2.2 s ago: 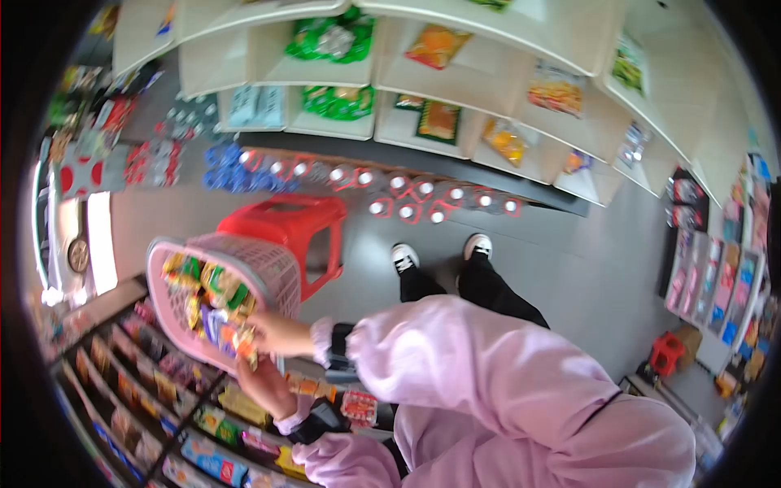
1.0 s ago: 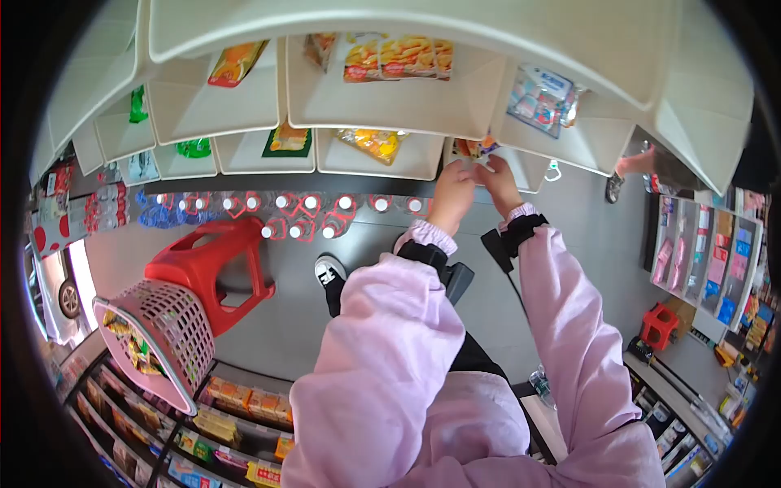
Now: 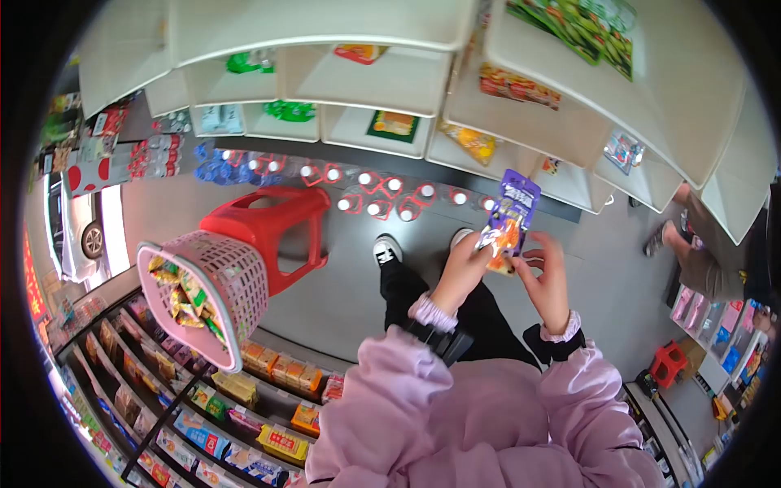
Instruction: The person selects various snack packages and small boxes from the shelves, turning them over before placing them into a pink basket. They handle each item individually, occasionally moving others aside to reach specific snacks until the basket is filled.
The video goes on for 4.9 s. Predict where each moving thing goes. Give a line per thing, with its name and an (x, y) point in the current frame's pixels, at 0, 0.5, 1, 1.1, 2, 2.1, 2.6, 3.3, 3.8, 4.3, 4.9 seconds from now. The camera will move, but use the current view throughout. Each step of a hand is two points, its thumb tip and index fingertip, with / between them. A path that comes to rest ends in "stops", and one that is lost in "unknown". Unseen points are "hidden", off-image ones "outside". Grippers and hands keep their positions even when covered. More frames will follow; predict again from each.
purple and orange snack packet: (509, 220) (197, 319) (176, 292) (176, 292) hidden hidden hidden hidden hidden hidden hidden
purple and orange snack packet: hidden hidden hidden hidden hidden hidden (557, 249) (163, 360) (174, 314) (157, 311) hidden
left hand: (492, 246)/(497, 237) (221, 350)/(217, 335) (228, 315)/(227, 305) (301, 297)/(301, 284) (541, 191)/(537, 176) (541, 188)/(536, 179) (533, 255)/(541, 251) (202, 367)/(192, 354) (191, 348)/(197, 344) (205, 322)/(204, 309) (554, 203)/(556, 187)
right hand: (518, 260)/(531, 236) (224, 331)/(223, 311) (254, 312)/(250, 300) (352, 281)/(351, 271) (556, 159)/(554, 158) (559, 161)/(557, 162) (562, 276)/(558, 277) (209, 359)/(205, 350) (198, 340)/(196, 330) (242, 322)/(239, 312) (560, 185)/(561, 172)

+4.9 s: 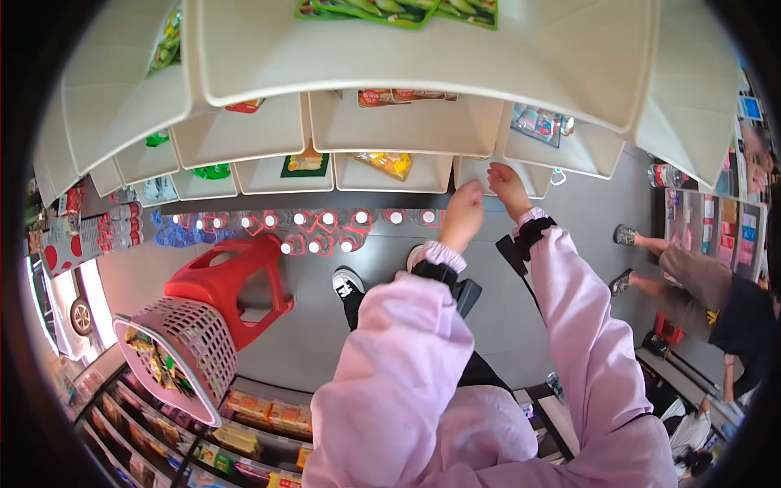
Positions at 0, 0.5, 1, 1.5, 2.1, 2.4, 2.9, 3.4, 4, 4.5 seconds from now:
purple and orange snack packet: hidden hidden (493, 222) (190, 388) (155, 358) (151, 349) stops
yellow and white snack packet: (387, 163) (387, 163) (387, 163) (387, 163) (387, 163) (387, 163) (387, 163) (382, 153) (209, 355) (152, 392)
left hand: (479, 201)/(480, 183) (473, 183)/(466, 167) (468, 239)/(471, 229) (196, 417)/(190, 404) (157, 393)/(159, 382) (162, 365)/(159, 350) (377, 185)/(376, 176) (384, 163)/(381, 166) (227, 379)/(225, 360) (173, 409)/(171, 401)
right hand: (489, 180)/(489, 164) (477, 152)/(478, 145) (501, 241)/(494, 236) (198, 403)/(197, 393) (163, 392)/(156, 380) (180, 357)/(181, 350) (411, 165)/(414, 148) (399, 145)/(409, 132) (241, 352)/(233, 326) (161, 392)/(158, 385)

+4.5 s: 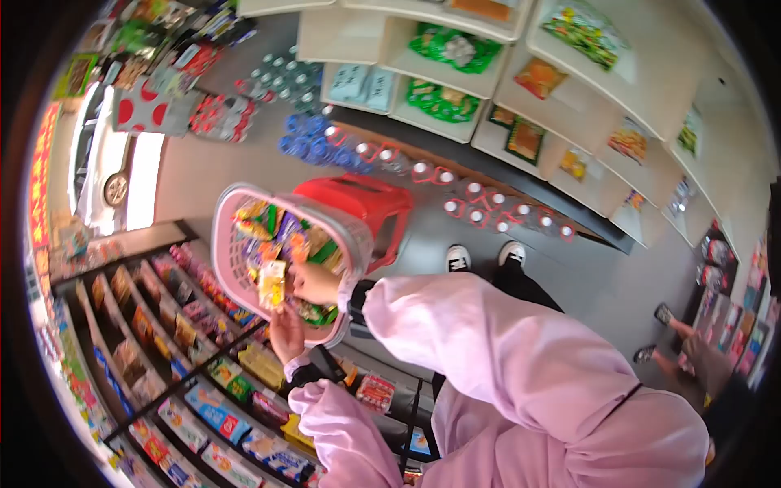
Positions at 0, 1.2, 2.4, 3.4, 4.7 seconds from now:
yellow and white snack packet: (272, 284) hidden (257, 277) hidden hidden
yellow and white snack packet: (574, 163) (572, 165) (328, 271) (246, 254) (246, 254)
left hand: (272, 313)/(275, 303) (574, 184)/(569, 178) (325, 306)/(325, 294) (487, 167)/(487, 162) (512, 138)/(502, 134)
right hand: (295, 287)/(291, 278) (586, 178)/(586, 174) (356, 277)/(343, 266) (516, 164)/(516, 159) (527, 147)/(530, 138)

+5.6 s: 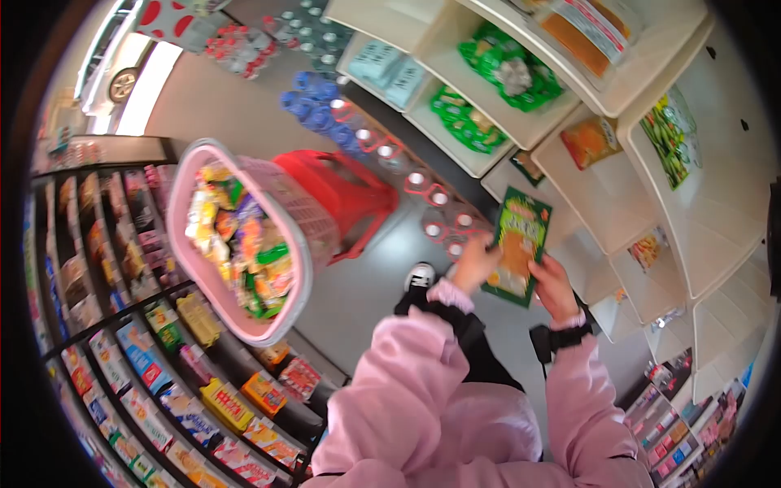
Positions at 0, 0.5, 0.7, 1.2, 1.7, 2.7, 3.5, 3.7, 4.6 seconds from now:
flat dark green and orange snack pouch: (517, 246) (265, 288) (228, 264) (234, 245) stops
small bright green snack packet: hidden hidden hidden hidden hidden (465, 142) (215, 271) stops
left hand: (500, 251)/(498, 249) (251, 315)/(253, 307) (211, 282)/(215, 274) (250, 233)/(256, 216) (481, 163)/(482, 154) (448, 133)/(445, 131) (207, 300)/(200, 286) (210, 309)/(208, 296) (470, 131)/(468, 120)
right hand: (532, 263)/(527, 253) (302, 331)/(294, 309) (252, 281)/(248, 261) (385, 245)/(385, 230) (513, 203)/(510, 196) (470, 136)/(466, 137) (209, 285)/(205, 274) (238, 288)/(233, 275) (475, 152)/(491, 139)

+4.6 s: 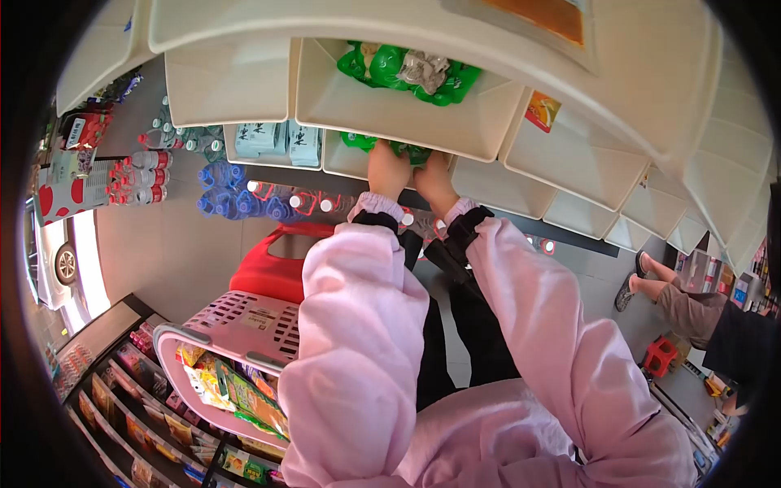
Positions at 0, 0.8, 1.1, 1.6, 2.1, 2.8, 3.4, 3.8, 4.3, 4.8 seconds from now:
small bright green snack packet: (412, 152) (418, 218) (324, 395) (231, 375) stops
small bright green snack packet: hidden hidden hidden hidden hidden (370, 139) (391, 331) (325, 445) (315, 428) (315, 428)
left hand: (402, 148)/(392, 136) (390, 256)/(390, 254) (321, 441)/(304, 424) (236, 426)/(214, 413) (349, 250)/(352, 229) (355, 156)/(353, 156) (365, 364)/(356, 340) (325, 467)/(311, 456) (323, 474)/(305, 465) (380, 215)/(376, 197)
right hand: (419, 168)/(428, 142) (430, 251)/(423, 233) (334, 431)/(323, 414) (268, 421)/(258, 395) (391, 198)/(389, 197) (382, 141)/(379, 137) (416, 360)/(409, 352) (345, 458)/(339, 453) (350, 455)/(332, 450) (405, 187)/(405, 181)

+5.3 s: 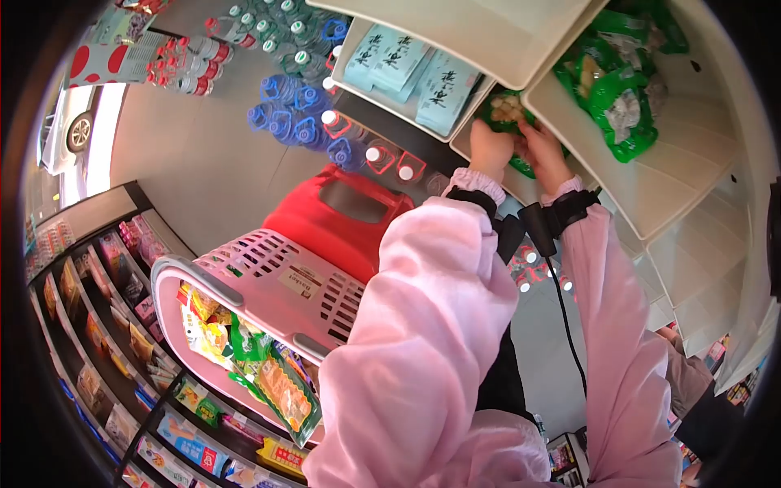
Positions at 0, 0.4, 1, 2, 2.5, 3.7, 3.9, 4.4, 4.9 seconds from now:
small bright green snack packet: (510, 120) (535, 150) (390, 391) (248, 338) stops
pale blue packet with black lettering: (444, 93) (444, 93) (444, 93) (444, 93) (444, 93) (428, 114) (365, 202) (208, 395) hidden
left hand: (507, 135)/(505, 115) (519, 163)/(502, 158) (378, 450)/(370, 426) (436, 444)/(423, 423) (486, 223)/(467, 192) (432, 143)/(417, 153) (401, 252)/(385, 239) (233, 413)/(233, 404) (211, 341)/(206, 320)
right hand: (520, 118)/(519, 113) (556, 178)/(553, 171) (434, 440)/(423, 422) (499, 420)/(500, 400) (514, 282)/(512, 249) (467, 154)/(472, 124) (431, 270)/(425, 222) (260, 423)/(230, 393) (322, 228)/(323, 208)

